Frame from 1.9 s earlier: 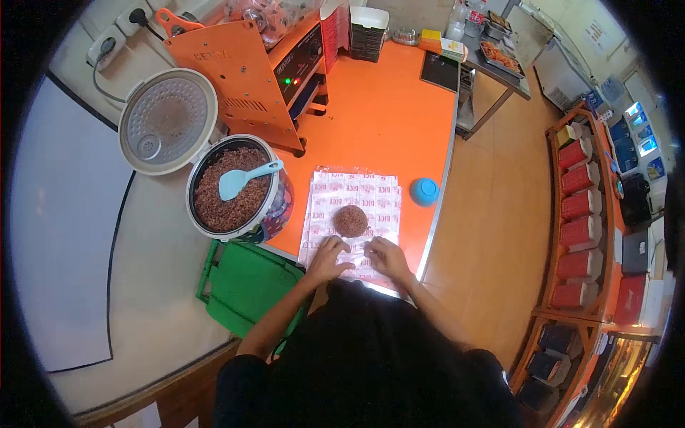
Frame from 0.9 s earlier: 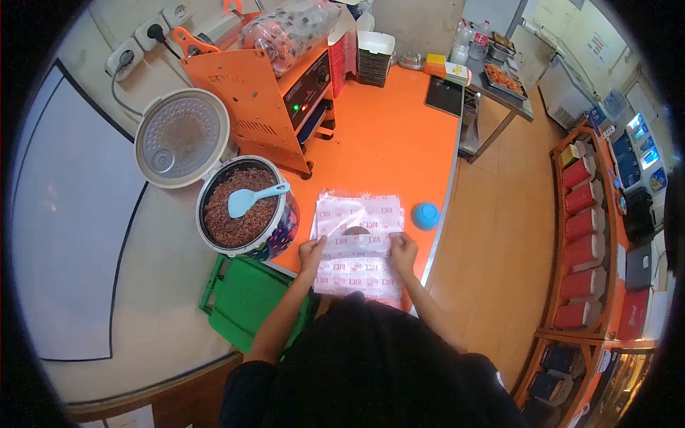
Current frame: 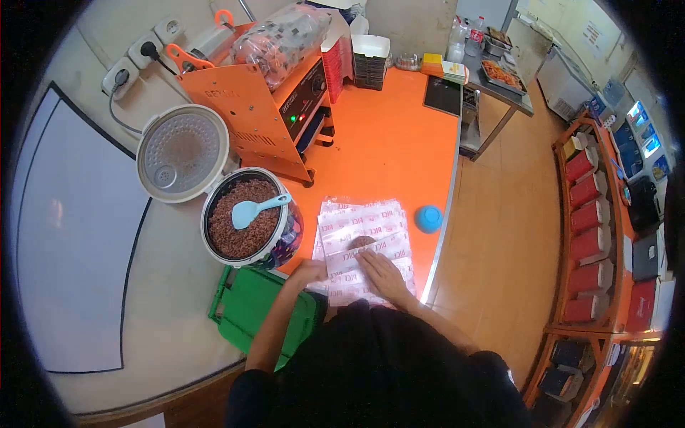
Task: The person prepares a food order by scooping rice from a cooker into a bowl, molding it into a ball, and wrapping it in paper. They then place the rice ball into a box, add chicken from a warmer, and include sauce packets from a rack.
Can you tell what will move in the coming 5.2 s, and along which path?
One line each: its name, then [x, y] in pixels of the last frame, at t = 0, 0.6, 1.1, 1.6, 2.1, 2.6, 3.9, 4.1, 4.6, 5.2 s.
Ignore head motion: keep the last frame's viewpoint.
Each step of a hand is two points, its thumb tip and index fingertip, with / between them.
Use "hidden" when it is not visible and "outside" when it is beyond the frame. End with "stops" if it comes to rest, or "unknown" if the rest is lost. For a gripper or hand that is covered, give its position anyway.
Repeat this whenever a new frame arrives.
brown rice ball: [362, 243] [362, 243] [361, 244] [361, 245] [361, 246] [360, 248] [365, 252] [352, 260] [276, 228] [163, 171]
pink printed wrapping paper: [365, 246] [366, 241] [366, 246] [365, 252] [361, 246] [360, 248] [365, 252] [352, 260] [277, 229] [161, 172]
small blue bowl: [428, 218] [428, 218] [428, 218] [428, 218] [428, 218] [428, 218] [428, 218] [426, 217] [373, 236] [373, 236]
light blue rice paddle: [255, 210] [255, 210] [255, 210] [255, 210] [255, 210] [255, 210] [255, 210] [255, 210] [255, 210] [306, 175]
left hand: [331, 272]/[331, 270] [352, 239]/[359, 231] [361, 264]/[367, 250] [363, 271]/[361, 258] [340, 255]/[342, 250] [346, 252]/[344, 248] [367, 257]/[357, 233] [357, 251]/[343, 241] [357, 285]/[342, 277] [162, 149]/[142, 140]
right hand: [370, 275]/[362, 256] [376, 276]/[367, 256] [377, 273]/[368, 262] [381, 262]/[378, 251] [382, 244]/[378, 232] [377, 244]/[376, 239] [384, 261]/[376, 252] [415, 226]/[425, 207] [284, 212]/[283, 194] [335, 184]/[340, 184]

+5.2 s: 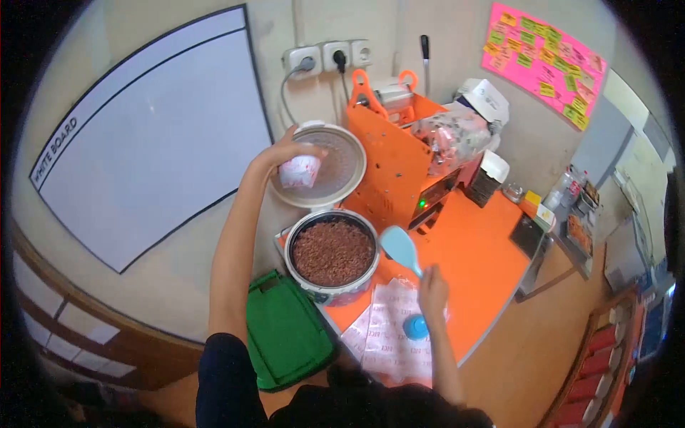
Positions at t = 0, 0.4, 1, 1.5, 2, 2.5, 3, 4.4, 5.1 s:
brown rice ball: [300, 171] [317, 296] outside hidden hidden hidden hidden hidden hidden
pink printed wrapping paper: [300, 171] [317, 296] outside hidden hidden hidden hidden hidden hidden
light blue rice paddle: [405, 253] [428, 306] [429, 314] stops
rice cooker lid: [319, 165] [332, 233] hidden hidden hidden hidden hidden [336, 252] [336, 252]
left hand: [319, 157]/[296, 131] [342, 294]/[315, 234] [426, 369]/[430, 330] unknown
right hand: [425, 273]/[427, 275] [438, 305]/[440, 302] [412, 411]/[407, 405] unknown

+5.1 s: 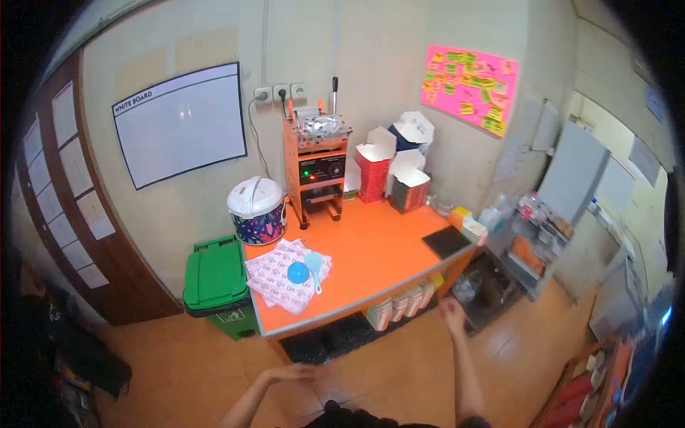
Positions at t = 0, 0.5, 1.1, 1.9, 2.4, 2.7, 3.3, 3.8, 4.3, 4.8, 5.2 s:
red and white takeaway box: [375, 153] [378, 144] [384, 118] [376, 394] hidden hidden hidden hidden hidden hidden hidden
left hand: [312, 379]/[319, 375] [389, 201]/[385, 186] [391, 176]/[383, 162] outside/[336, 412] unknown
right hand: [445, 308]/[445, 306] [382, 161]/[378, 159] [388, 123]/[384, 122] [331, 384]/[325, 378] unknown

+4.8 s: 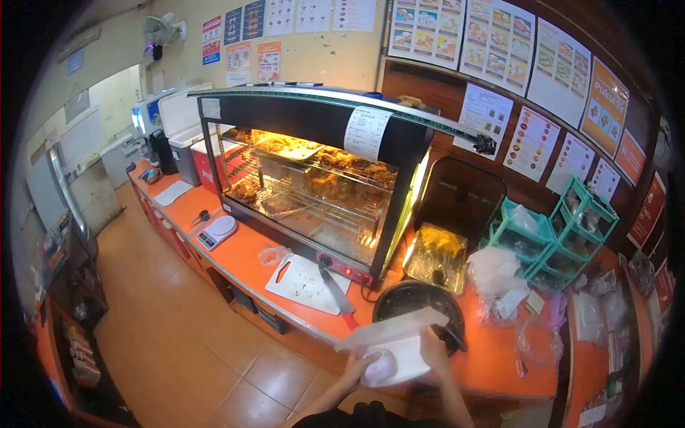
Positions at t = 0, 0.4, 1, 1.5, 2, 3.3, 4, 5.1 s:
brown rice ball: [378, 368] [431, 376] [501, 335] [502, 319] [507, 324] [553, 304] [540, 308] [531, 316]
pink printed wrapping paper: [378, 368] [431, 376] [501, 335] [502, 319] [507, 324] [553, 304] [540, 308] [531, 316]
red and white takeaway box: [396, 351] [453, 364] [504, 332] [503, 315] [508, 320] [560, 293] [546, 292] [538, 305]
clear sauce packet: hidden hidden [598, 224] [593, 224] [597, 225] [566, 270] [540, 290] [528, 300]
left hand: [378, 354]/[368, 344] [436, 360]/[427, 354] [498, 320]/[494, 320] [502, 305]/[502, 309] [506, 310]/[504, 313] [554, 292]/[543, 287] [542, 295]/[532, 292] [531, 304]/[518, 303]
right hand: [422, 333]/[424, 333] [480, 361]/[478, 360] [584, 284]/[583, 283] [593, 230]/[594, 226] [598, 227]/[600, 226] [568, 272]/[566, 268] [591, 244]/[592, 239] [603, 226]/[604, 225]

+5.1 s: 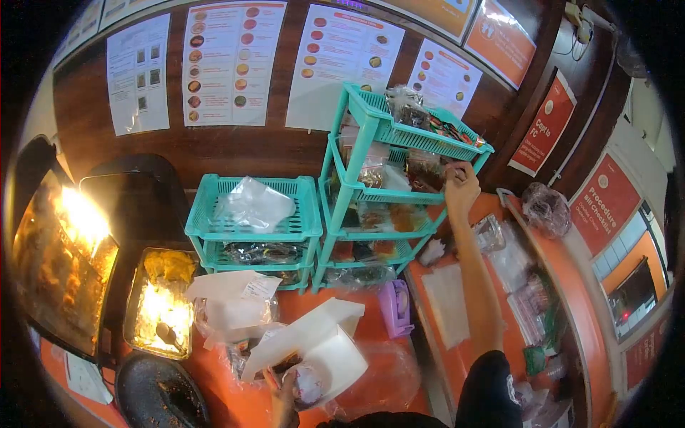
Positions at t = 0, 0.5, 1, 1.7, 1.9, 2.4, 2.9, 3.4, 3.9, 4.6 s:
red and white takeaway box: [319, 358] [316, 361] [313, 363] [323, 364] [321, 365] [320, 366] [320, 372] [320, 373] [318, 373] [323, 376]
clear sauce packet: [428, 173] [456, 180] [451, 182] [422, 171] [420, 172] [419, 170] hidden hidden hidden hidden
right hand: [452, 169]/[454, 168] [474, 174]/[470, 171] [454, 170]/[451, 171] [430, 171]/[431, 170] [429, 174]/[434, 172] [426, 170]/[423, 158] [428, 169]/[423, 155] [427, 168]/[429, 143] [432, 157]/[436, 140] [419, 157]/[425, 152]

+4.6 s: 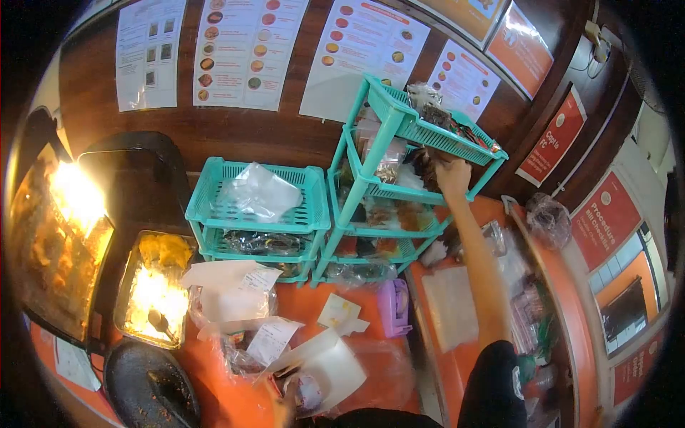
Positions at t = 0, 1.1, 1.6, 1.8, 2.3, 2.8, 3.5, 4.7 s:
brown rice ball: [305, 392] outside [256, 427] stops
pink printed wrapping paper: [305, 392] outside [256, 427] stops
red and white takeaway box: [319, 373] [279, 414] [272, 424] stops
clear sauce packet: [286, 372] [249, 411] [251, 415] [255, 421] [244, 424] [246, 420] [275, 414] [255, 413]
clear sauce packet: [431, 171] outside outside outside [267, 422] [259, 422] outside hidden
left hand: [300, 376]/[280, 363] [261, 426]/[237, 401] outside/[228, 417] [250, 427]/[248, 421] [238, 423]/[238, 420] [237, 416]/[236, 411] [270, 410]/[271, 404] outside/[271, 423]
right hand: [434, 157]/[440, 152] outside outside/[290, 425] [298, 427]/[297, 424] [277, 422]/[272, 415] [260, 424]/[261, 412] outside/[305, 415] [432, 241]/[438, 236]

